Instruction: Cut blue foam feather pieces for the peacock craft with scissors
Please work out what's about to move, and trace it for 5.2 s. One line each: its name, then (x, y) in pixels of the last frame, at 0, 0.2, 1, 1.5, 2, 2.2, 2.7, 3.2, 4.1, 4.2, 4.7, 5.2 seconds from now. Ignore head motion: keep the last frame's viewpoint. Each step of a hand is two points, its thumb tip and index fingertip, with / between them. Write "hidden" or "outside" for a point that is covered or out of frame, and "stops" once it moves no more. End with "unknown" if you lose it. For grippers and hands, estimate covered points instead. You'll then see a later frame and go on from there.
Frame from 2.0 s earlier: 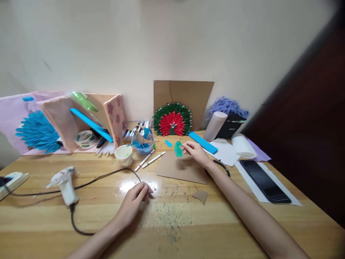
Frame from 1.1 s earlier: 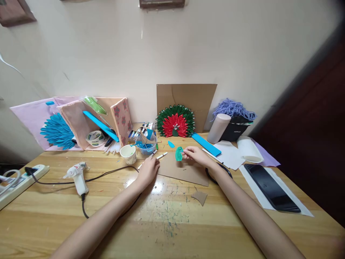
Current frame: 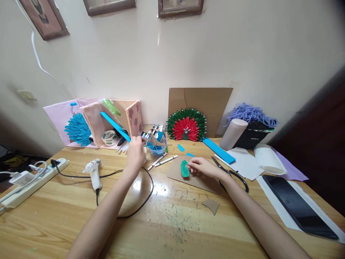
green peacock body cutout: (185, 169) (185, 171) (192, 168) (183, 165) stops
left hand: (142, 143)/(146, 143) (136, 146)/(138, 147) (191, 169)/(191, 178) (182, 167)/(185, 170) (184, 167)/(186, 171) (184, 167)/(186, 170) (183, 167)/(185, 172) stops
right hand: (187, 163)/(190, 169) (186, 166)/(190, 172) (201, 169)/(199, 173) (195, 174)/(196, 176) (210, 194)/(210, 195) (210, 195)/(210, 198) (193, 185)/(193, 188) (186, 198)/(185, 193) (191, 193)/(191, 192) (190, 193)/(190, 193) (186, 187)/(188, 189) (185, 191)/(185, 189)

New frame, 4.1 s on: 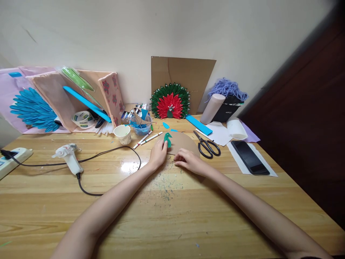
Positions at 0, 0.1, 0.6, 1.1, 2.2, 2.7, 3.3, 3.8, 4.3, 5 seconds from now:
green peacock body cutout: (168, 140) (168, 140) (168, 140) (168, 140) (167, 140) (168, 144) (168, 148) (167, 141) (165, 139) (170, 141)
right hand: (176, 163)/(175, 162) (175, 162)/(175, 162) (171, 159)/(173, 160) (170, 162)/(170, 160) (172, 160)/(173, 162) (147, 131)/(147, 134) (137, 122)/(140, 127) (172, 143)/(171, 143) (167, 141)/(168, 144) (174, 135)/(173, 138)

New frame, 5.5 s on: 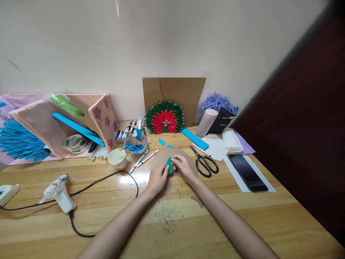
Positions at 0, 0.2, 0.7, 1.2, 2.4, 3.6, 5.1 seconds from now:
green peacock body cutout: (170, 165) (169, 166) (169, 164) (168, 163) (214, 173) (215, 173) (206, 167)
left hand: (169, 166)/(170, 173) (169, 166)/(170, 173) (167, 165)/(170, 172) (168, 165)/(167, 173) (214, 174)/(208, 182) (214, 175)/(209, 183) (207, 167)/(205, 176)
right hand: (171, 158)/(171, 160) (171, 158)/(172, 160) (172, 157)/(171, 160) (185, 157)/(184, 156) (246, 169)/(250, 170) (249, 175)/(260, 180) (216, 163)/(211, 165)

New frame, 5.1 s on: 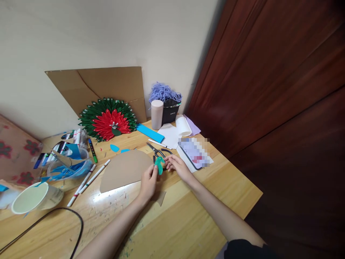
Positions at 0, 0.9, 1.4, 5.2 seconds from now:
green peacock body cutout: (159, 165) (163, 169) (163, 169) (128, 143)
right hand: (167, 158)/(165, 160) (166, 161)/(167, 162) (165, 162)/(167, 162) (129, 145)/(132, 140)

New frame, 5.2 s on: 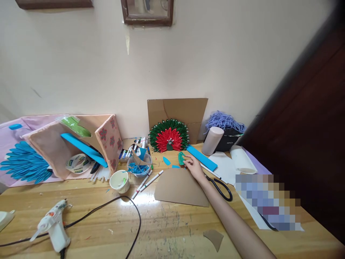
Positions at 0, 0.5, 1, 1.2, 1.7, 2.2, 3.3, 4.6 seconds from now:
green peacock body cutout: (181, 158) (175, 147) (205, 170) (217, 181) (204, 194) (221, 190) (217, 185) (193, 186)
semicircular cardboard base: (180, 188) (180, 188) (180, 188) (183, 188) (179, 183) (148, 157) (179, 171) (184, 179)
right hand: (183, 161)/(184, 157) (177, 149)/(178, 150) (208, 173)/(208, 172) (221, 184)/(220, 181) (209, 197)/(207, 194) (222, 193)/(220, 187) (222, 191)/(219, 185) (194, 195)/(194, 189)

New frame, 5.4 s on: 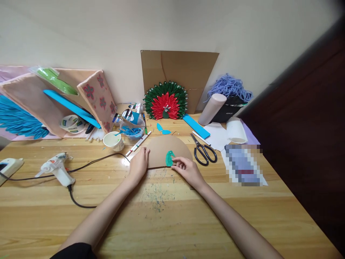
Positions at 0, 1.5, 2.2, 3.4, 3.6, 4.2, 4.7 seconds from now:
left hand: (149, 151)/(149, 152) (135, 157)/(139, 150) (168, 186)/(167, 165) (170, 186)/(170, 166) (169, 185)/(170, 165) (151, 164)/(152, 152) (137, 149)/(136, 150)
right hand: (172, 166)/(172, 161) (204, 152)/(193, 149) (199, 159)/(190, 153) (201, 158)/(189, 153) (202, 158)/(189, 154) (203, 157)/(198, 155) (205, 158)/(200, 157)

